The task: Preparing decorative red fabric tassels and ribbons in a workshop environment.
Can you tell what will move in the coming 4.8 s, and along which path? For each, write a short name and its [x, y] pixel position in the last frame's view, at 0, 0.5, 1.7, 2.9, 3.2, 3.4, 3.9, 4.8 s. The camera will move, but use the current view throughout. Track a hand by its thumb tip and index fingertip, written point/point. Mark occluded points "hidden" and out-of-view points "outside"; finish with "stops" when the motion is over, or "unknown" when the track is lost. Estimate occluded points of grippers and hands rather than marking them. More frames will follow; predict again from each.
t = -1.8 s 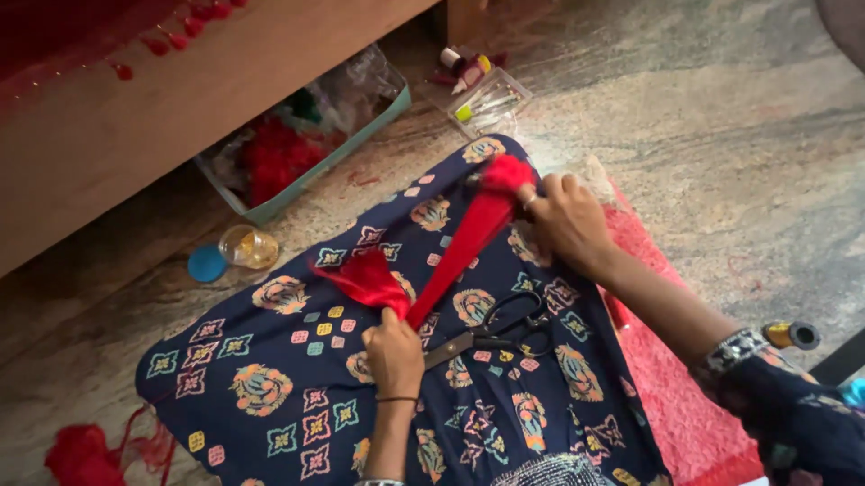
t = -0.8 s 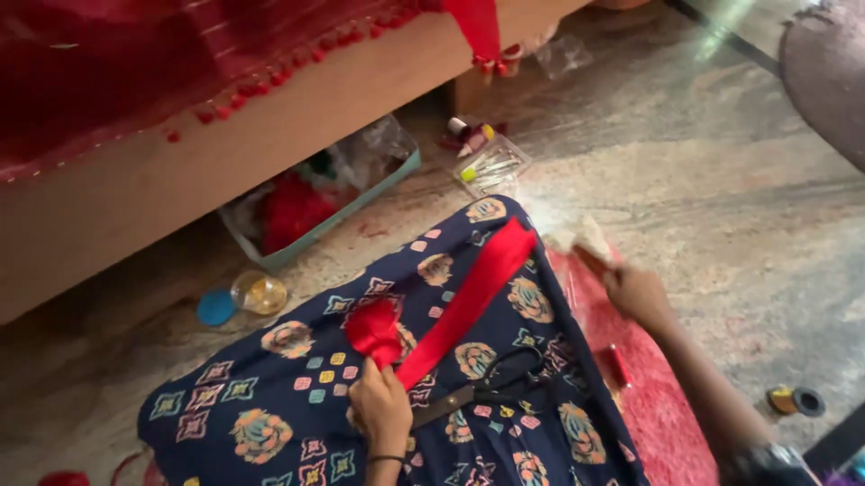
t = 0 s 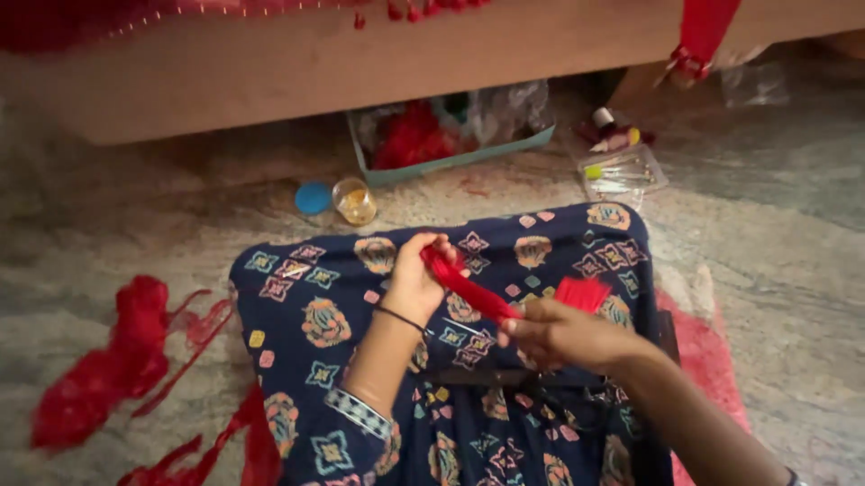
large red silk thread bundle: [484, 298] [650, 296] [470, 154] [436, 145] [432, 144] [426, 143] [428, 140] [407, 136]
left hand: [438, 238]/[441, 243] [484, 273]/[487, 270] [520, 106]/[571, 94] [457, 83]/[494, 82] [456, 82]/[487, 81] [454, 80]/[484, 81] [465, 88]/[494, 100] [445, 95]/[462, 103]
right hand: [506, 324]/[505, 344] [633, 216]/[669, 256] [508, 198]/[503, 178] [513, 188]/[498, 189] [514, 190]/[492, 174] [514, 189]/[499, 178] [513, 191]/[497, 162] [494, 191]/[486, 191]

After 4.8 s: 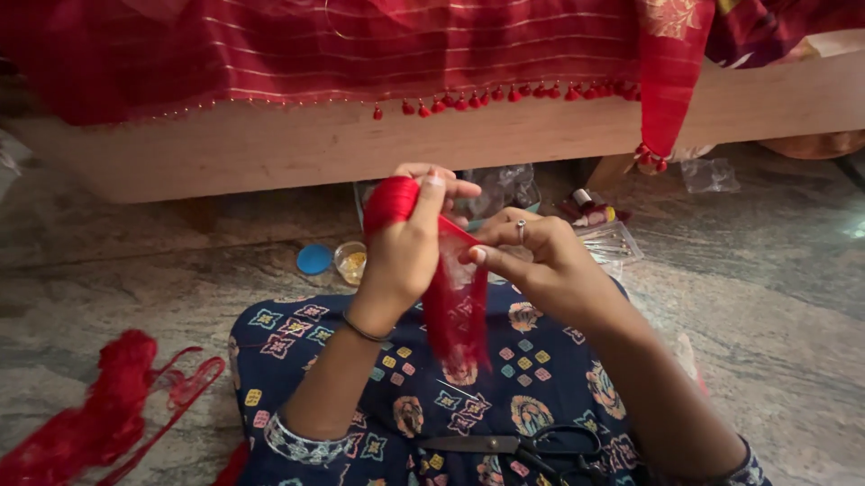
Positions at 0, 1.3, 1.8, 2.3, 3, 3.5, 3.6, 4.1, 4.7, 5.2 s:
large red silk thread bundle: [399, 205] [402, 207] [400, 206] [399, 207] [378, 205] [401, 232] [411, 238] [340, 249] [403, 231] [409, 218]
left hand: [434, 174]/[447, 180] [438, 183]/[455, 174] [437, 179]/[456, 167] [436, 180]/[456, 174] [420, 170]/[470, 196] [463, 210]/[484, 211] [472, 217]/[483, 209] [354, 178]/[385, 180] [443, 182]/[468, 198] [456, 179]/[498, 177]
right hand: [474, 256]/[467, 255] [456, 244]/[450, 232] [467, 255]/[469, 247] [477, 243]/[474, 234] [509, 378]/[499, 385] [488, 285]/[479, 271] [464, 265]/[450, 243] [538, 349]/[530, 349] [477, 271]/[461, 262] [460, 256]/[458, 250]

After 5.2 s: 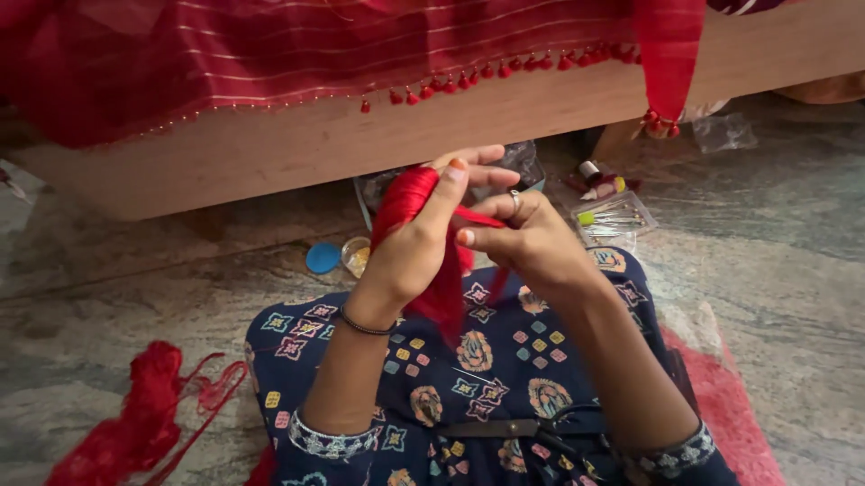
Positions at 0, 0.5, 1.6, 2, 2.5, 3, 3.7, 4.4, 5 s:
large red silk thread bundle: [408, 205] [411, 205] [398, 213] [383, 214] [390, 240] [382, 260] [431, 260] [465, 252] [427, 205]
left hand: [451, 161]/[497, 155] [458, 170]/[503, 165] [437, 178]/[466, 164] [419, 173]/[454, 167] [448, 205]/[476, 190] [408, 203]/[436, 207] [460, 208]/[482, 222] [499, 197]/[512, 216] [475, 164]/[521, 176]
right hand: [464, 240]/[461, 234] [473, 230]/[454, 192] [477, 227]/[464, 210] [501, 247]/[484, 259] [521, 289]/[533, 284] [477, 304]/[462, 312] [507, 297]/[494, 307] [522, 298]/[510, 272] [484, 236]/[477, 232]

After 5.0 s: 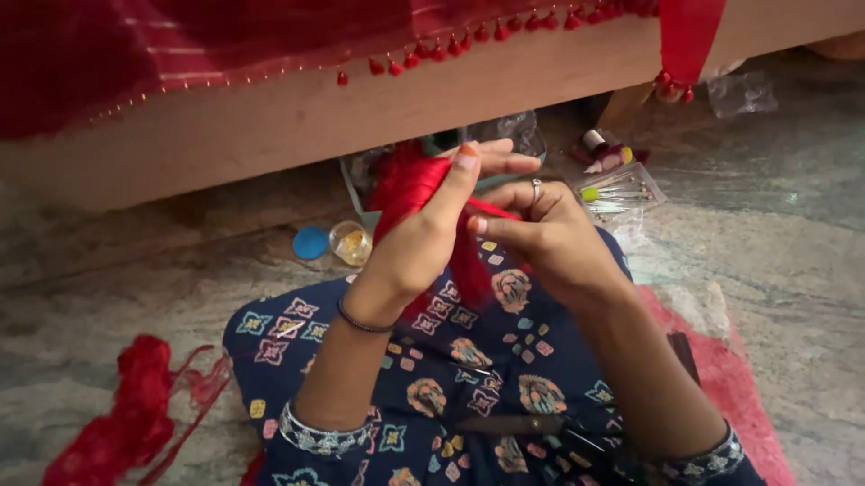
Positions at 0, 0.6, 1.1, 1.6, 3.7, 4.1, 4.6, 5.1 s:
large red silk thread bundle: [412, 192] [398, 189] [385, 200] [387, 215] [479, 279] [500, 240] [381, 194] [308, 192]
thin red thread bunch: hidden hidden [481, 256] [533, 310] outside [793, 376] stops
left hand: [464, 145]/[518, 155] [441, 143]/[470, 141] [424, 152]/[466, 153] [429, 167]/[470, 185] [406, 234]/[449, 258] [515, 186]/[543, 208] [462, 154]/[512, 133] [352, 134]/[384, 108]
right hand: [478, 224]/[471, 219] [490, 229]/[495, 223] [513, 216]/[479, 206] [552, 324]/[553, 296] [830, 388]/[829, 403] [764, 286]/[768, 285] [452, 243]/[463, 230] [414, 235]/[420, 226]

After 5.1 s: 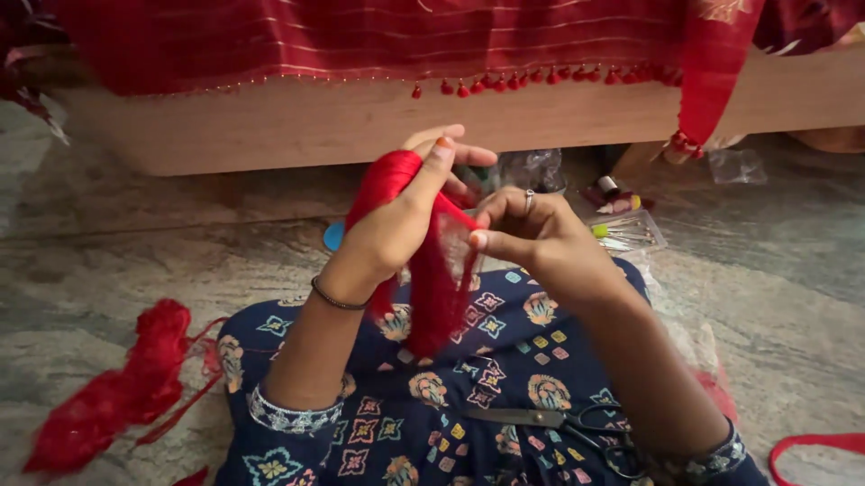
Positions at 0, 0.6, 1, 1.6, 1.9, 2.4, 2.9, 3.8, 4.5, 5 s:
large red silk thread bundle: [389, 186] [396, 190] [404, 197] [410, 199] [411, 200] [399, 203] [394, 229] [425, 229] [494, 241] [534, 288]
thin red thread bunch: hidden hidden hidden hidden hidden hidden [501, 325] [519, 273] [653, 268] [618, 317]
left hand: [443, 142]/[465, 128] [444, 150]/[476, 171] [450, 155]/[472, 163] [454, 161]/[479, 170] [458, 165]/[481, 173] [432, 166]/[470, 189] [468, 181]/[484, 208] [446, 169]/[464, 187] [518, 202]/[522, 219] [514, 229]/[501, 233]
right hand: [474, 240]/[479, 234] [469, 243]/[474, 239] [470, 238]/[460, 234] [476, 245]/[470, 240] [486, 237]/[480, 233] [492, 261]/[482, 268] [539, 358]/[537, 359] [528, 298]/[514, 314] [554, 299]/[538, 296] [581, 362]/[566, 365]

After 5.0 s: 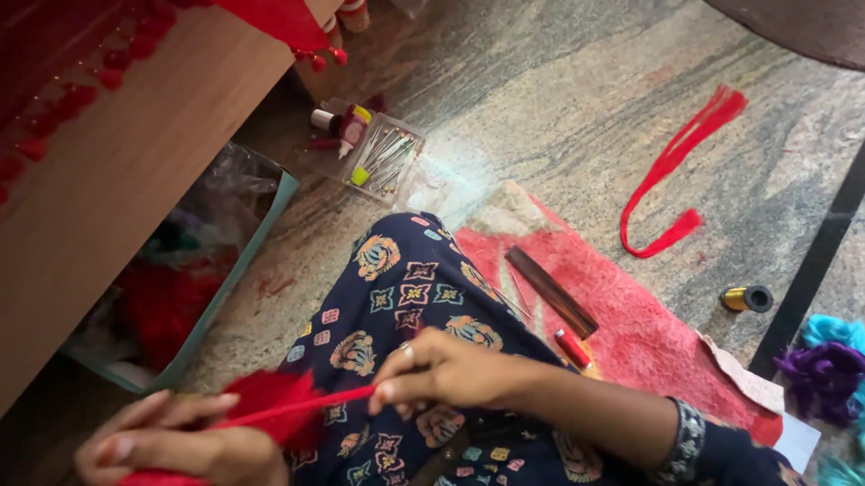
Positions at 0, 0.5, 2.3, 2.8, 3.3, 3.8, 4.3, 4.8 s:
large red silk thread bundle: [257, 412] [261, 465] [390, 403] [339, 428] [262, 466] outside outside outside
thin red thread bunch: [331, 398] hidden [436, 234] [673, 29] [585, 154] [571, 159] stops
left hand: [120, 441]/[153, 409] [229, 395]/[258, 385] [296, 473]/[404, 402] unknown
right hand: [386, 393]/[380, 405] [333, 403]/[300, 383] [459, 185]/[454, 191] [665, 35]/[670, 37] [558, 198]/[560, 198] [287, 343]/[277, 328] outside/[165, 471] [170, 455]/[170, 436]

